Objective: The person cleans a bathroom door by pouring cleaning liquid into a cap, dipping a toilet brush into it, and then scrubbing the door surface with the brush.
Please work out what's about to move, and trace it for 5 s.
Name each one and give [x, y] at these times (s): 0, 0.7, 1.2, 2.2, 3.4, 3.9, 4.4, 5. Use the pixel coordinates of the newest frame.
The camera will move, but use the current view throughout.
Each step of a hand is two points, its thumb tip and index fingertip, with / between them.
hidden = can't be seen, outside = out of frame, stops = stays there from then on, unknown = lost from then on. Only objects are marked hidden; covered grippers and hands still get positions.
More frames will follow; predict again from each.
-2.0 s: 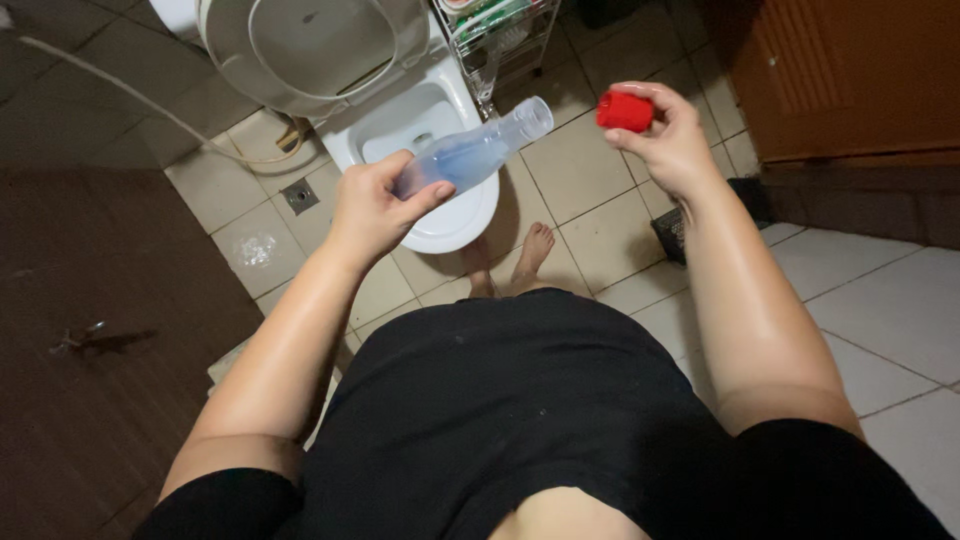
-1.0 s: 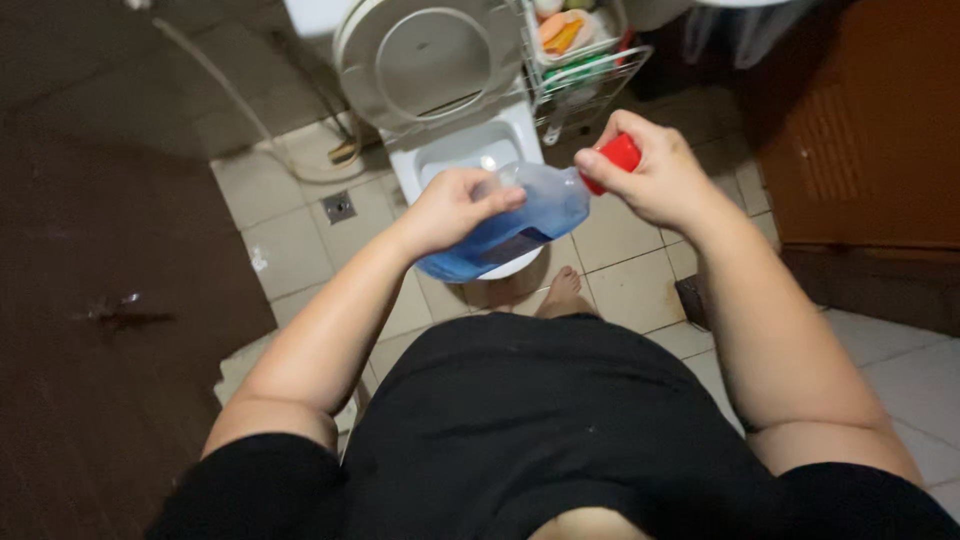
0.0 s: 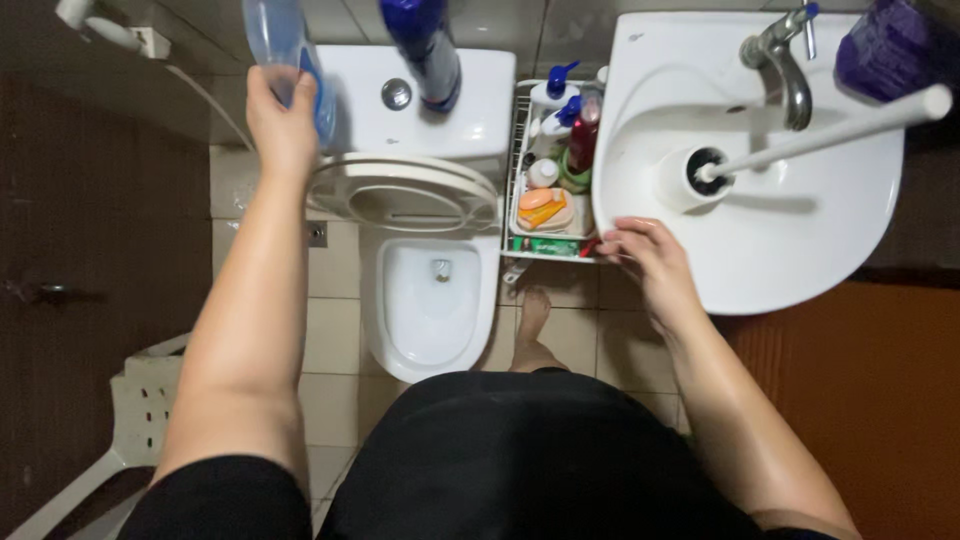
clear bottle of blue liquid: [288, 60] [331, 40] [357, 43] stops
red bottle cap: [370, 131] outside outside stops
dark blue Domex bottle: [425, 48] [425, 48] [430, 18] [574, 189] [594, 207] [600, 192] [600, 193] [641, 194]
small clear cap: hidden outside outside [688, 114] [844, 184] [828, 206] [813, 209] [786, 159]
left hand: [303, 79]/[288, 77] [341, 67]/[289, 46] [438, 13]/outside [596, 192]/[609, 131] [677, 175]/[645, 172] [676, 183]/[631, 149] [672, 184]/[630, 148] [688, 200]/[659, 152]
right hand: [626, 235]/[616, 224] [581, 110]/[579, 101] outside [670, 80]/[678, 84] [830, 182]/[839, 158] [811, 211]/[812, 192] [794, 224]/[800, 196] [791, 170]/[780, 145]

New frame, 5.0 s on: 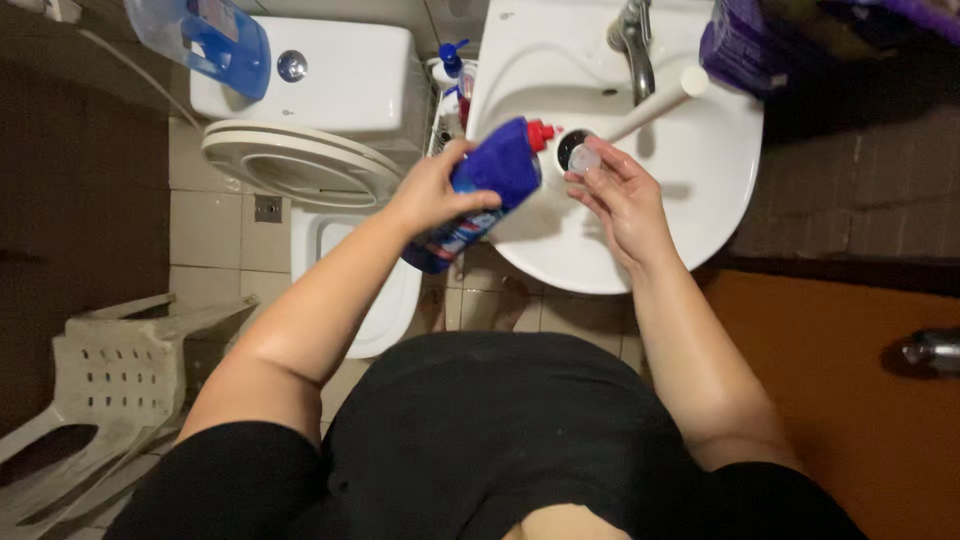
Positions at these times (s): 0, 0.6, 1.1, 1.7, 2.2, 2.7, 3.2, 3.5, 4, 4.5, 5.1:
dark blue Domex bottle: [477, 192] [305, 186] [191, 154] [135, 124] [190, 12] outside outside stops
small clear cap: [585, 160] [398, 119] [310, 85] [319, 78] outside outside outside stops
left hand: [497, 202]/[478, 152] [416, 210]/[409, 138] [368, 190]/[364, 116] [361, 183]/[344, 97] [267, 7]/outside [303, 6]/outside [578, 30]/[561, 31] outside outside outside outside
right hand: [591, 172]/[589, 145] [470, 146]/[450, 108] [393, 116]/[381, 80] [361, 14]/[384, 48] [405, 134]/[397, 123] [620, 132]/[619, 129] [641, 96]/[630, 95] [641, 90]/[627, 94] [633, 111]/[627, 84] [636, 89]/[635, 71] [631, 89]/[636, 89]

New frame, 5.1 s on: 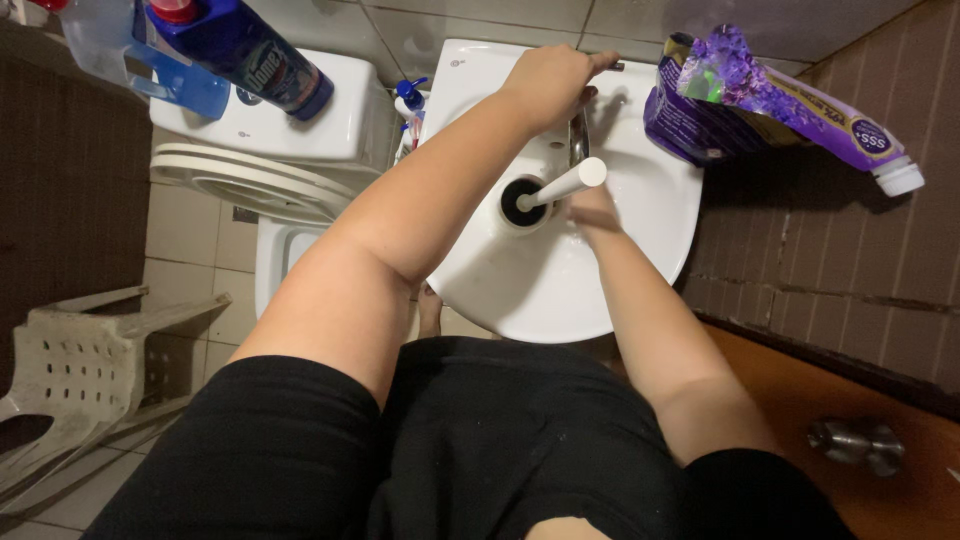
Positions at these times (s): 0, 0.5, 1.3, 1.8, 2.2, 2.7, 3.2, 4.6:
toilet brush with white handle: [555, 189] [568, 180] [554, 209] [575, 193] [510, 245] [487, 208] [501, 257] hidden
white brush holder cup: [522, 206] [543, 205] [546, 223] [564, 218] [516, 218] [525, 229] [540, 225] [540, 225]
chrome faucet handle with blue tip: [603, 64] [602, 65] [578, 53] [574, 68] stops
left hand: [586, 92]/[614, 53] [583, 96]/[613, 59] [585, 89]/[581, 101] [538, 252]/[578, 193] [512, 208]/[522, 185] [441, 165]/[459, 165] [420, 260]/[423, 265] outside
right hand: [556, 175]/[563, 174] [560, 217]/[555, 198] [566, 230]/[568, 208] [549, 222]/[568, 204] [525, 236]/[545, 226] [547, 240]/[555, 223] [572, 338]/[581, 318] outside

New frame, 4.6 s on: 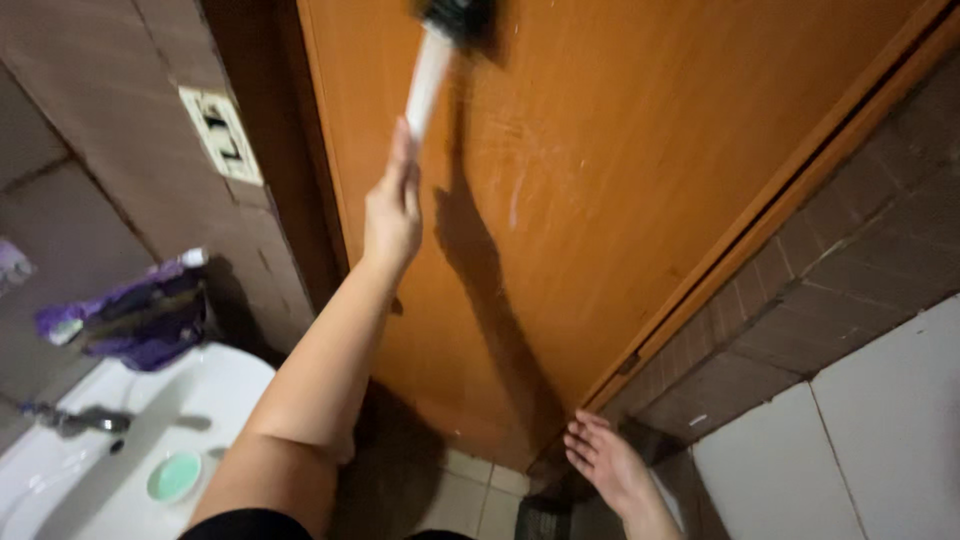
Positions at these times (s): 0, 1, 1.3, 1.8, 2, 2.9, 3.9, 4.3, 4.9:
toilet brush with white handle: [427, 87] [623, 227] [637, 202] [572, 305] [585, 260] [656, 318] [657, 297] [753, 137] [661, 119]
left hand: [415, 178]/[409, 130] [544, 211]/[543, 207] [537, 235]/[560, 221] [520, 311]/[555, 301] [502, 298]/[523, 275] [611, 356]/[634, 320] [621, 338]/[641, 300] [680, 218]/[704, 160] [577, 162]/[666, 120]
right hand: [593, 423]/[579, 412] [614, 475]/[613, 480] [619, 477]/[605, 464] [626, 479]/[608, 467] [627, 473]/[610, 463] [624, 432]/[608, 421] [617, 431]/[603, 421] [614, 426]/[595, 418] [602, 396]/[585, 392]

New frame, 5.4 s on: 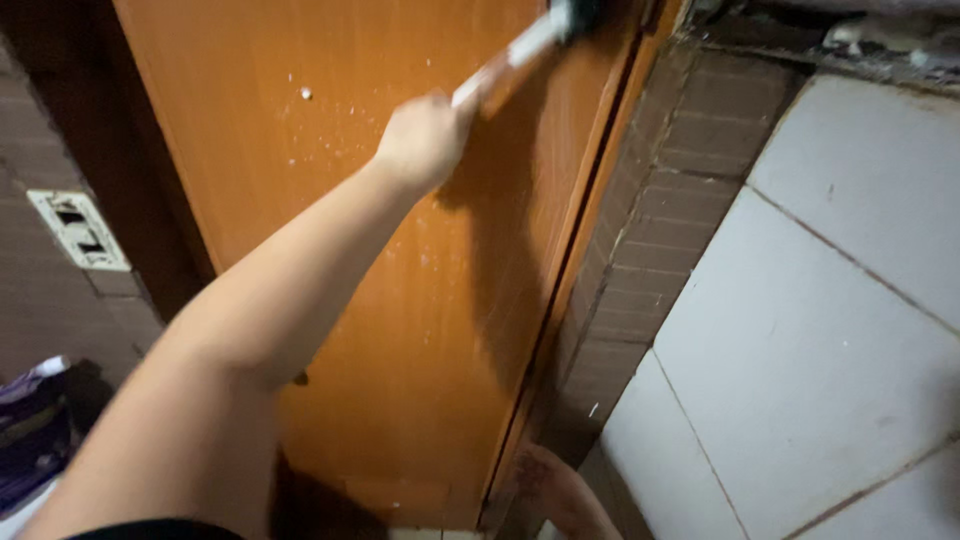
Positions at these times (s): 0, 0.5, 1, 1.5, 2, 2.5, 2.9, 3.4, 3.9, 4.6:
toilet brush with white handle: [499, 67] [411, 75] [396, 58] [263, 112] [304, 90] [252, 192] outside [281, 219] [256, 269] [425, 282]
left hand: [461, 115]/[483, 86] [385, 160]/[392, 102] [369, 124]/[369, 70] [289, 191]/[274, 146] [272, 152]/[263, 98] [257, 253]/[239, 199] outside [277, 269]/[266, 230] [282, 324]/[261, 287] [372, 341]/[382, 324]
right hand: [540, 446]/[518, 451] [512, 467]/[496, 471] [462, 459]/[449, 467] [468, 469]/[454, 472] [477, 408]/[464, 411] [454, 430]/[442, 431] [434, 426]/[421, 427] [462, 474]/[451, 477] [481, 494]/[469, 501] [490, 502]/[479, 495]

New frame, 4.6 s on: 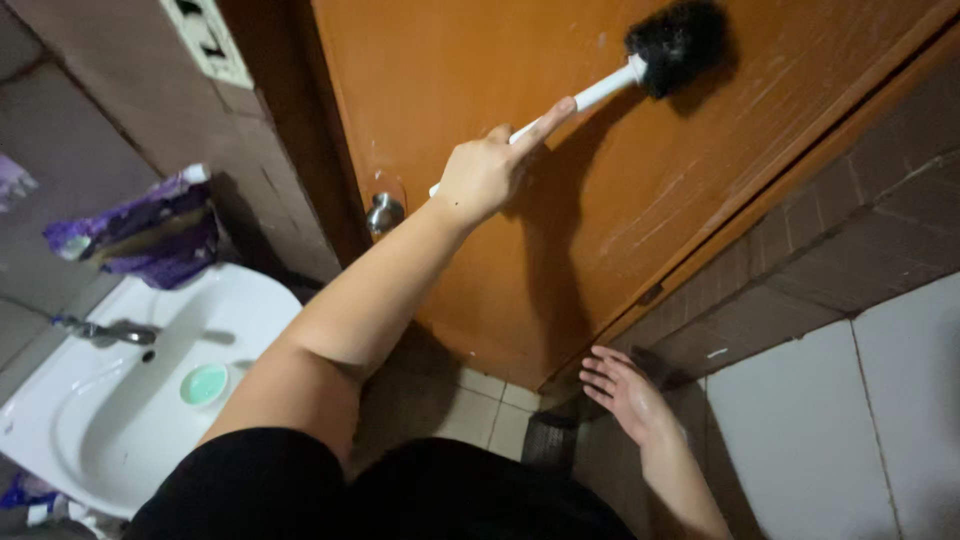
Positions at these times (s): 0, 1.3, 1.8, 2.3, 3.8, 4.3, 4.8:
toilet brush with white handle: [585, 99] [551, 270] [571, 279] [532, 289] [749, 185] [593, 277] [555, 115]
left hand: [507, 171]/[520, 151] [513, 274]/[557, 263] [516, 284]/[570, 269] [497, 291]/[531, 282] [685, 251]/[708, 203] [577, 311]/[581, 283] [397, 314]/[412, 304]
right hand: [608, 357]/[595, 347] [608, 408]/[592, 396] [624, 457]/[608, 443] [644, 475]/[630, 461] [603, 387]/[591, 378] [583, 331]/[558, 325] [570, 186]/[592, 194]

